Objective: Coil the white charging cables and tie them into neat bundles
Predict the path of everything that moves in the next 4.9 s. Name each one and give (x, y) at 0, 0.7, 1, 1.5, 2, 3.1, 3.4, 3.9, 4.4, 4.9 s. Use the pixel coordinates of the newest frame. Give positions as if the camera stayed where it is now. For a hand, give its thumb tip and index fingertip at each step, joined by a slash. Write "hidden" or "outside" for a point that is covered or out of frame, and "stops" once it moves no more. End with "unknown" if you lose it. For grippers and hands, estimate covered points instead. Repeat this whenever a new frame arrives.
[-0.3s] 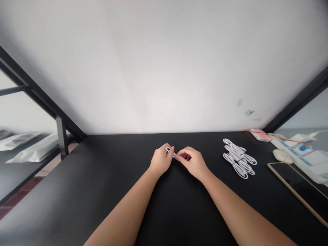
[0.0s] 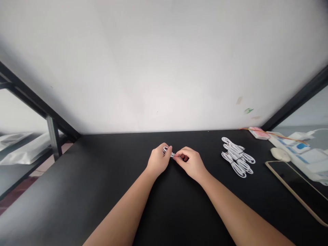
white charging cable: (170, 153) (170, 154) (168, 152) (162, 149) (170, 151) (175, 152) (177, 152) (176, 154) (173, 154) (172, 145)
small white twist tie: hidden hidden hidden (184, 147) hidden hidden hidden hidden hidden (199, 182)
left hand: (171, 147)/(169, 154) (173, 149)/(171, 155) (168, 145)/(167, 152) (163, 141)/(160, 146) (175, 149)/(171, 146) (175, 150)/(174, 146) (176, 151)/(176, 148) (177, 147)/(177, 145) (175, 145)/(174, 153) (160, 137)/(165, 142)
right hand: (176, 157)/(175, 159) (175, 159)/(176, 161) (177, 160)/(175, 163) (185, 150)/(185, 153) (179, 153)/(177, 147) (177, 150)/(177, 151) (177, 152)/(181, 147) (181, 146)/(177, 146) (176, 153)/(174, 150) (187, 143)/(189, 139)

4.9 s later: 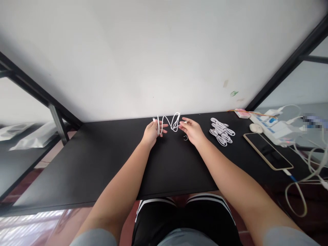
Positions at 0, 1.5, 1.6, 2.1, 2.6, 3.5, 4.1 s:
white charging cable: (168, 124) (169, 127) (170, 127) (169, 128) (170, 129) (171, 130) (173, 132)
left hand: (158, 118)/(162, 122) (149, 119)/(150, 126) (150, 119)/(151, 127) (161, 119)/(162, 127) (163, 118)/(167, 125) (166, 120)/(163, 118) (166, 120)/(170, 120)
right hand: (180, 121)/(183, 119) (191, 121)/(190, 119) (190, 120)/(188, 119) (176, 123)/(173, 122) (180, 123)/(177, 125) (181, 122)/(176, 121) (178, 121)/(177, 122)

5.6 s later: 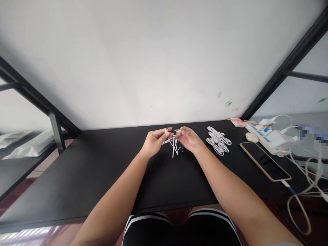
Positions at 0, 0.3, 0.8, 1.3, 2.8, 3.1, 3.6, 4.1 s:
white charging cable: (173, 143) (172, 142) (170, 142) (169, 146) (162, 139) (165, 142) (167, 141) (159, 125)
left hand: (169, 134)/(172, 129) (164, 129)/(167, 127) (161, 129)/(162, 131) (163, 143)/(157, 143) (138, 127)/(146, 128) (148, 129)/(153, 131) (168, 158)/(165, 152) (153, 125)/(154, 131)
right hand: (181, 132)/(181, 131) (180, 127)/(180, 129) (178, 129)/(176, 127) (183, 133)/(183, 136) (198, 122)/(196, 121) (184, 130)/(181, 127) (180, 127)/(176, 129) (192, 122)/(190, 119)

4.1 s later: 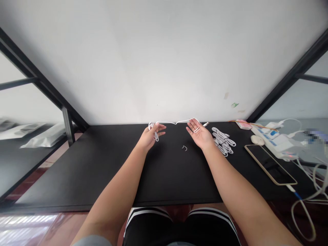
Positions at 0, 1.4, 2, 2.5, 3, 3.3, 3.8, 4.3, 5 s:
white charging cable: (165, 124) (171, 139) (174, 140) (174, 138) (173, 133) (163, 126) (159, 130) (170, 132) (158, 130)
left hand: (159, 123)/(160, 128) (150, 124)/(160, 126) (159, 131)/(164, 127) (165, 128)/(165, 131) (174, 144)/(167, 144) (158, 122)/(161, 130) (161, 123)/(163, 132) (181, 135)/(177, 132) (167, 126)/(163, 133)
right hand: (197, 122)/(196, 119) (202, 121)/(196, 116) (200, 122)/(194, 118) (193, 123)/(188, 120) (196, 119)/(191, 120) (186, 126)/(181, 130) (176, 133)/(172, 140) (173, 134)/(174, 122) (185, 138)/(185, 139)

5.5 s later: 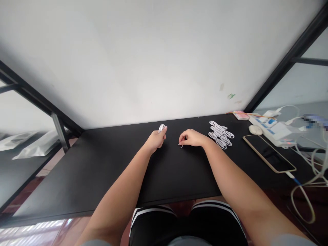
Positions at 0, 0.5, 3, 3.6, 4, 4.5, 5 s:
white charging cable: (161, 129) (167, 130) (172, 128) (173, 131) stops
small white twist tie: (181, 145) (178, 128) hidden hidden hidden hidden hidden
left hand: (167, 125)/(165, 137) (170, 133)/(170, 136) (170, 126)/(169, 136) (171, 128)/(171, 139) (171, 128)/(169, 140) (170, 127)/(171, 138) (172, 129)/(171, 137)
right hand: (180, 145)/(180, 144) (179, 128)/(183, 128) (170, 133)/(175, 126) (173, 135)/(171, 131) stops

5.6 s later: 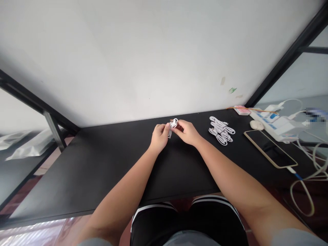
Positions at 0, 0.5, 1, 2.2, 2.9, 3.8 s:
left hand: (170, 124)/(171, 130) (174, 130)/(172, 127) (172, 128)/(171, 127) (173, 130)/(172, 131) (174, 131)/(173, 131) (170, 126)/(168, 126)
right hand: (172, 129)/(171, 127) (173, 132)/(173, 133) (173, 132)/(171, 131) (175, 133)/(175, 134) (174, 134)/(174, 136) (170, 133)/(171, 130)

